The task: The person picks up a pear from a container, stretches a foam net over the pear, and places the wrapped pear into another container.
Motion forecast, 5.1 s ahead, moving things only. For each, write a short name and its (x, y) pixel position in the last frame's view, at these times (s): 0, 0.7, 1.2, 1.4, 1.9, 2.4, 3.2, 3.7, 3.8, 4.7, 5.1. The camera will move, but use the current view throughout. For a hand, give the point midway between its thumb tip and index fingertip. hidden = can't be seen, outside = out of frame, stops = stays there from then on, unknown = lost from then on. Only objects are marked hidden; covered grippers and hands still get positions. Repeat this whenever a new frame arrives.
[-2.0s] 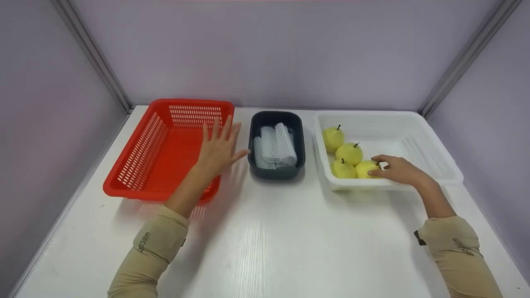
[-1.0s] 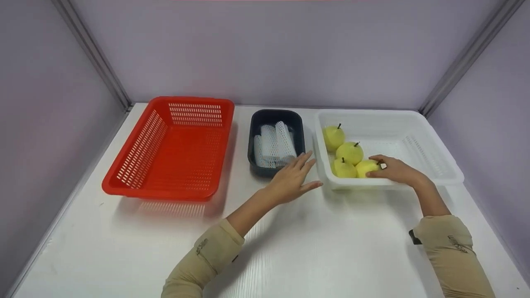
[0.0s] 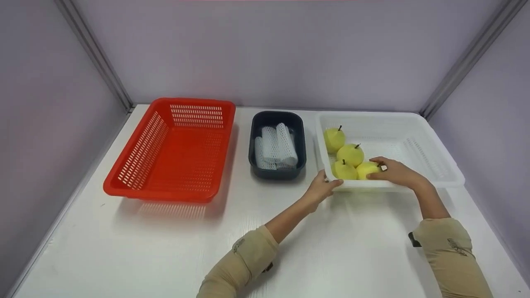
yellow pear: (369, 171) (369, 171) (369, 171) (370, 170) (373, 166) (375, 160) (340, 175) (315, 195) (311, 198) (297, 208) (295, 210)
left hand: (337, 175) (337, 173) (336, 173) (335, 174) (336, 173) (335, 173) (323, 179) (309, 195) (305, 198) (294, 210) (292, 212)
right hand: (367, 168) (367, 169) (367, 169) (368, 167) (372, 161) (374, 156) (339, 172) (313, 192) (309, 195) (295, 209) (292, 211)

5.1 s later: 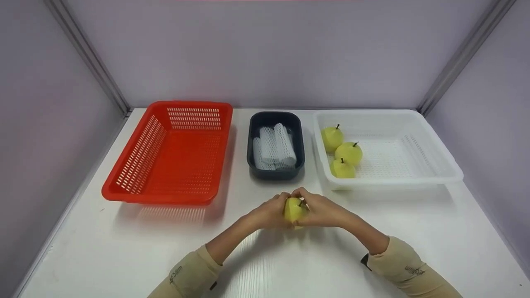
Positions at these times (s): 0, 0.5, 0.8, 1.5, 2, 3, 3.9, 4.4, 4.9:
yellow pear: (295, 210) (292, 210) (290, 210) (287, 207) (284, 207) (280, 210) stops
left hand: (292, 212) (290, 213) (287, 212) (284, 208) (280, 210) (264, 180) (253, 163) stops
right hand: (292, 211) (289, 211) (290, 210) (288, 207) (284, 207) (283, 198) (288, 170) (287, 161) (285, 156)

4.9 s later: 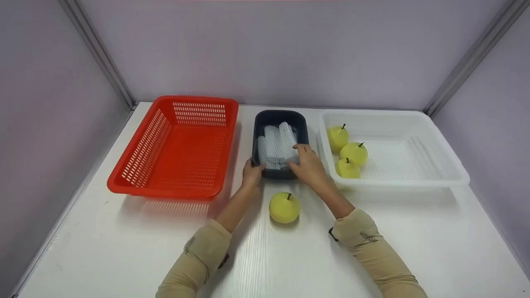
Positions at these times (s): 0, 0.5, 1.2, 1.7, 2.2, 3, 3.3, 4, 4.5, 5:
white foam net sleeve: (288, 142) (288, 142) (289, 137) (287, 135) (290, 133) (291, 134) (291, 135) (295, 134) (285, 151) (296, 157)
left hand: (257, 160) (258, 160) (258, 160) (259, 160) (259, 160) (259, 164) (262, 173) (277, 167) (289, 168) (289, 170)
right hand: (290, 154) (287, 152) (295, 150) (294, 150) (295, 150) (298, 152) (299, 153) (305, 156) (303, 161) (303, 165)

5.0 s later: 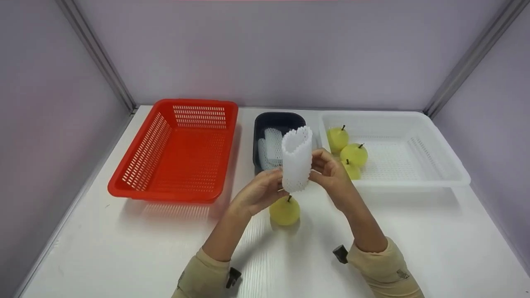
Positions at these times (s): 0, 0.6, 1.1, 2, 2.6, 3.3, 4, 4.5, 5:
white foam net sleeve: (296, 160) (303, 178) (291, 190) (292, 200) (288, 205) (285, 209) stops
left hand: (289, 173) (279, 166) (278, 168) (278, 188) (273, 193) (268, 199) (264, 198) (281, 201) (279, 207)
right hand: (303, 167) (301, 167) (302, 176) (301, 189) (295, 198) (296, 202) (297, 197) (289, 200) (290, 208)

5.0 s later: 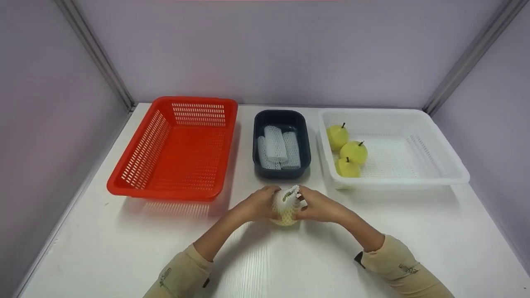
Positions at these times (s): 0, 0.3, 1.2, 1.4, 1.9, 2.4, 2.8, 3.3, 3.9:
yellow pear: (285, 209) (285, 209) (288, 201) (289, 185) (295, 160) (294, 160) (295, 161) (297, 168) (297, 172)
white foam net sleeve: (286, 206) (286, 207) (288, 199) (289, 184) (295, 158) (294, 158) (295, 159) (297, 166) (297, 172)
left hand: (279, 204) (278, 206) (279, 200) (281, 186) (284, 162) (285, 163) (285, 165) (291, 174) (292, 173)
right hand: (291, 206) (291, 208) (291, 199) (297, 185) (304, 159) (304, 156) (308, 155) (310, 154) (303, 158)

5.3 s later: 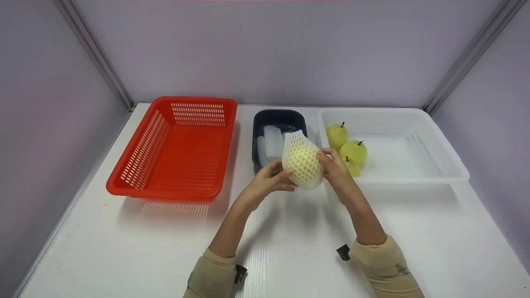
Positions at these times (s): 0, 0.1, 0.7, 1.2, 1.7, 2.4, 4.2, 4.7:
yellow pear: (303, 163) (303, 164) (302, 165) (295, 166) (292, 164) (290, 161) (284, 155) (282, 155)
white foam net sleeve: (302, 161) (302, 161) (301, 162) (295, 165) (290, 161) (289, 159) (284, 154) (281, 154)
left hand: (292, 167) (293, 168) (292, 172) (289, 168) (286, 164) (280, 162) (275, 154) (273, 153)
right hand: (317, 152) (317, 153) (316, 154) (310, 156) (303, 159) (302, 158) unknown

